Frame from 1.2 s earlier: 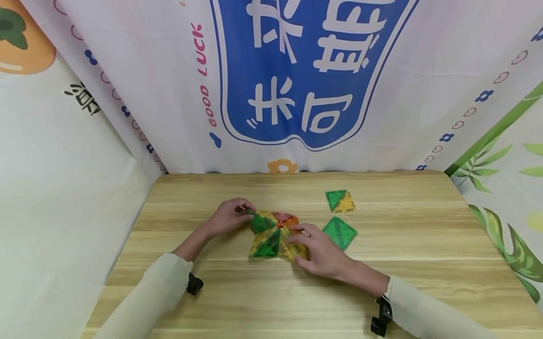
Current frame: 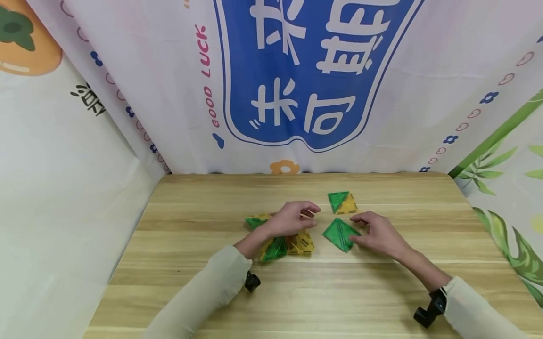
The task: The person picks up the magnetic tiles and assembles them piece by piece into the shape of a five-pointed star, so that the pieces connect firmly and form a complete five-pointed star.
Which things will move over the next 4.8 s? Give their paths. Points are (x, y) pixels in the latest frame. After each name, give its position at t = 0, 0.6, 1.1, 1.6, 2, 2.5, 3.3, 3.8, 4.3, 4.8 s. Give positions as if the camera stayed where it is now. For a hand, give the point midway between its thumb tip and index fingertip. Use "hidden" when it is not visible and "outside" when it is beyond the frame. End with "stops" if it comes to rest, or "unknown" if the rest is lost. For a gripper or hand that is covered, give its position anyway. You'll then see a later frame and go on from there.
green magnetic tile pair: (341, 234) (341, 234) (340, 233) (338, 234) (327, 227) (304, 213) (281, 203) (280, 205) stops
left hand: (310, 217) (322, 224) (325, 224) (322, 226) (313, 219) (289, 206) (266, 197) (267, 202) (270, 196) (270, 201)
right hand: (342, 229) (336, 235) (335, 238) (335, 233) (326, 225) (305, 212) (280, 202) (278, 204) (285, 220) (294, 241)

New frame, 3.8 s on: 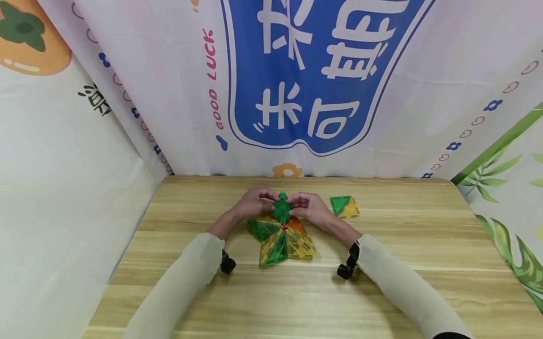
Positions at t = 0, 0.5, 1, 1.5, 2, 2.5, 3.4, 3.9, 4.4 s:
green magnetic tile pair: (283, 208) (282, 210) (281, 212) (270, 219) (267, 219) (260, 213) stops
green and yellow magnetic tile pair: (344, 206) (344, 206) (344, 206) (344, 206) (344, 206) (345, 206) (331, 202) (327, 202) (323, 200)
left hand: (269, 204) (272, 198) (272, 203) (257, 213) (263, 207) (308, 195) stops
right hand: (280, 207) (287, 223) (296, 244) (305, 223) (307, 211) (342, 208) (327, 203) (322, 202) (320, 199)

